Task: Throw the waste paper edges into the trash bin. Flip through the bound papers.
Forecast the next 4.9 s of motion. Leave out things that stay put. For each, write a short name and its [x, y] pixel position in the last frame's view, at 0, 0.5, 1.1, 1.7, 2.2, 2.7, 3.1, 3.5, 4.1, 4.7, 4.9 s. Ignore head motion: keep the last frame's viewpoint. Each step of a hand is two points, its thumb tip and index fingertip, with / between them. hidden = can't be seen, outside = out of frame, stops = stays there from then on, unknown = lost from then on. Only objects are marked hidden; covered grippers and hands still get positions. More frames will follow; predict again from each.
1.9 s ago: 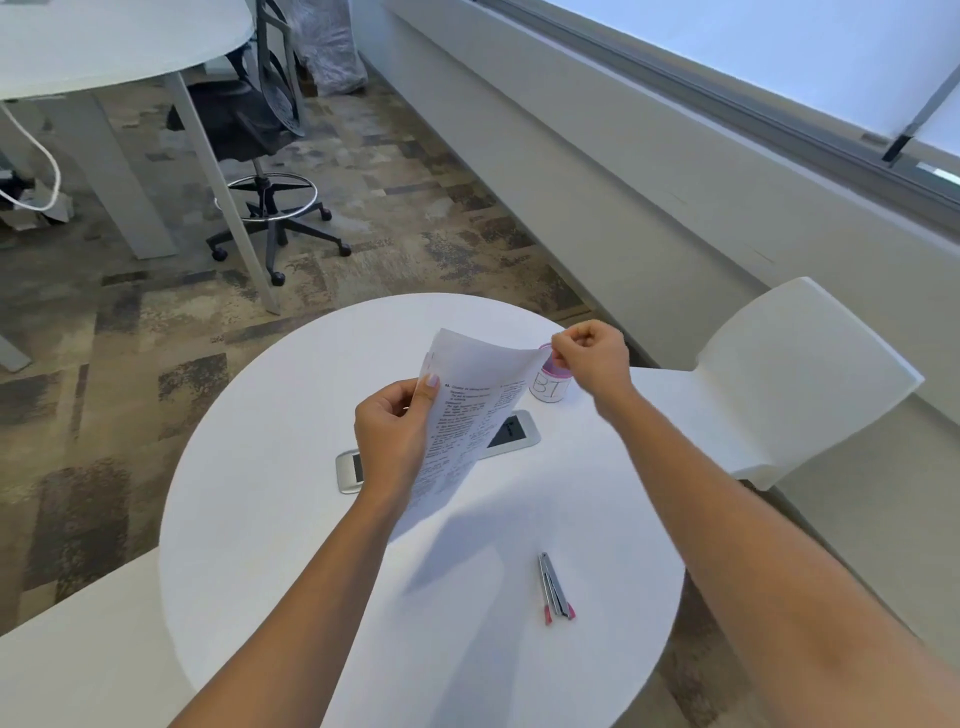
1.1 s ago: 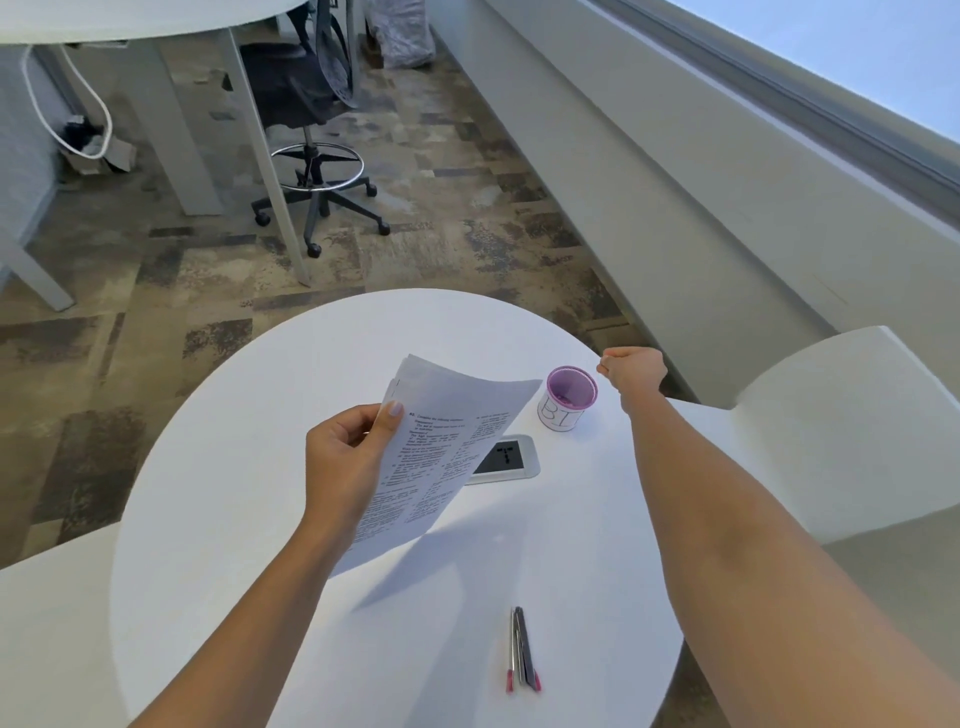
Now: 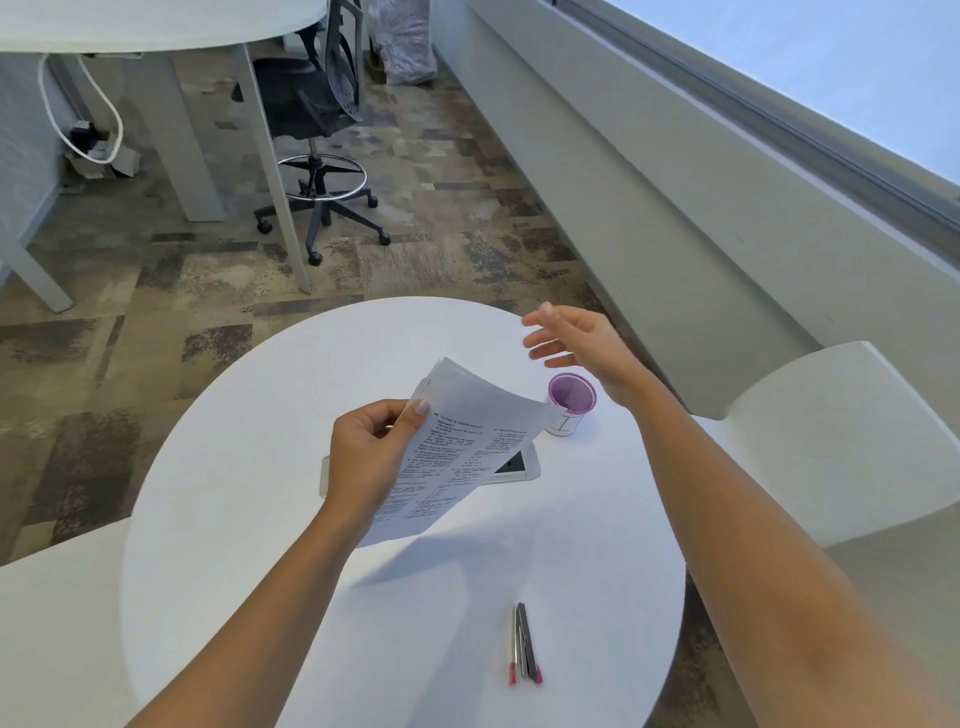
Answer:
stack of printed papers: [449, 447] [419, 476] [384, 518] [372, 555] [370, 578] [371, 595] [378, 598] [394, 614] [405, 565] [390, 508] [390, 499]
left hand: [424, 399]/[431, 414] [385, 397]/[372, 371] [277, 486]/[299, 457] [291, 514]/[286, 500] [301, 557]/[294, 542] [300, 572]/[289, 571] [308, 573]/[297, 572] [311, 570]/[283, 546] [397, 608]/[383, 593] [370, 558]/[356, 551] [369, 556]/[355, 541]
right hand: [535, 311]/[522, 325] [476, 429]/[460, 423] [502, 477]/[487, 456] [490, 568]/[485, 555] [459, 608]/[462, 582] [461, 626]/[453, 614] [475, 640]/[461, 629] [496, 648]/[477, 645] [466, 656]/[469, 628] [549, 676]/[507, 624] [543, 680]/[502, 646]

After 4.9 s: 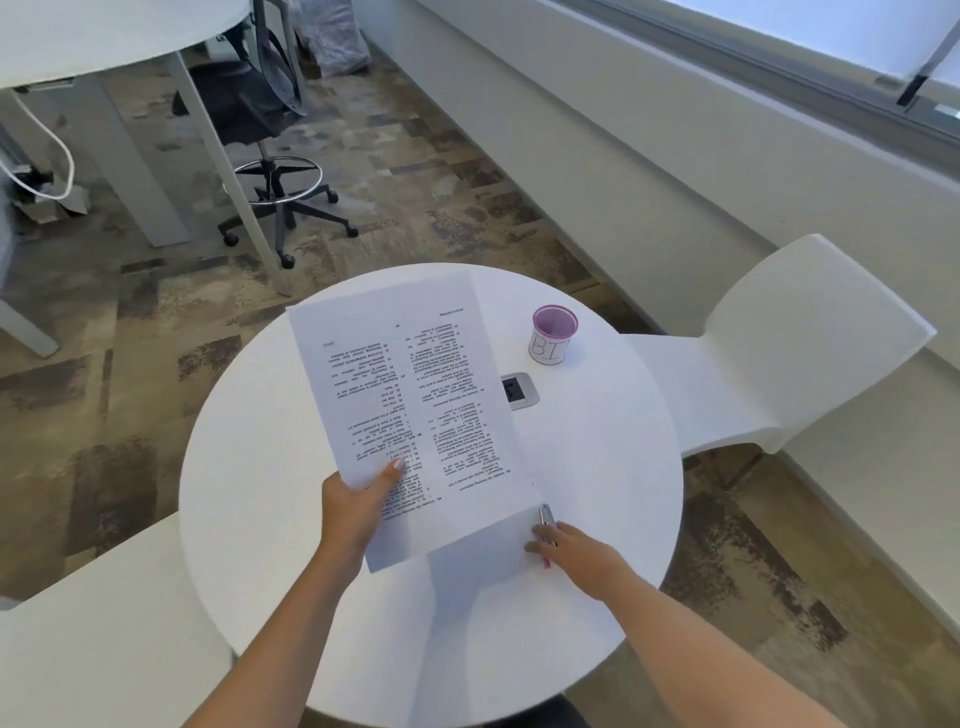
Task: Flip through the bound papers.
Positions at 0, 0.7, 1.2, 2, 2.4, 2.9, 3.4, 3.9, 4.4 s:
stack of printed papers: [411, 413] [429, 381] [458, 377] [471, 387] [453, 386] [439, 389] [430, 398] [445, 400] [454, 391]
small pink and silver stapler: [547, 530] [539, 520] [562, 530] [553, 540] [550, 544] [538, 544] [524, 546] [511, 546] [521, 534]
left hand: [403, 460]/[389, 452] [410, 432]/[398, 419] [413, 421]/[410, 400] [414, 425]/[413, 406] [402, 421]/[401, 399] [391, 417]/[389, 392] [386, 414]/[379, 393] [393, 418]/[391, 406] [401, 418]/[399, 398]
right hand: [571, 553]/[531, 536] [543, 532]/[527, 519] [548, 532]/[543, 508] [521, 541]/[532, 511] [516, 555]/[528, 511] [502, 558]/[517, 504] [481, 581]/[497, 514] [472, 554]/[474, 513] [484, 537]/[488, 504]

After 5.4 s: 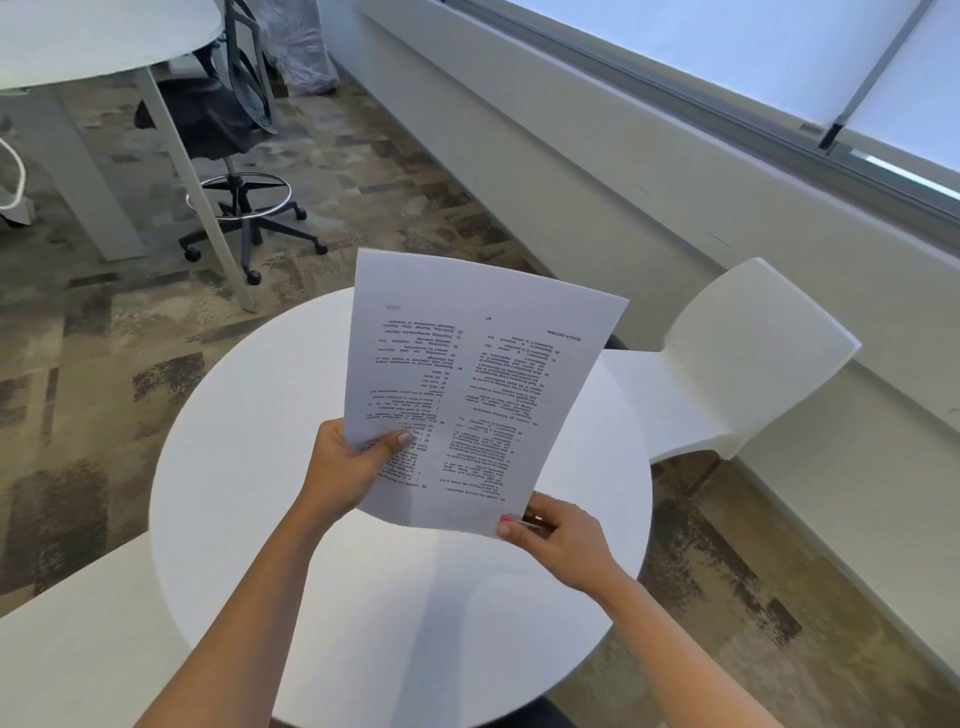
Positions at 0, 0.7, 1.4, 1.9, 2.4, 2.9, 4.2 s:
stack of printed papers: [462, 395] [380, 424] [372, 472] [396, 512] [414, 491] [392, 535] [437, 540]
small pink and silver stapler: [526, 525] [540, 535] [517, 497] stops
left hand: [411, 429]/[407, 411] [371, 458]/[353, 455] [383, 490]/[367, 484] [395, 512]/[376, 514] [314, 503]/[301, 502] [372, 595]/[360, 599] [418, 628]/[400, 575]
right hand: [496, 524]/[494, 505] [532, 543]/[550, 540] [476, 525]/[472, 545] [445, 523]/[474, 491] [504, 479]/[506, 430] [463, 519]/[459, 485] [496, 617]/[478, 589]

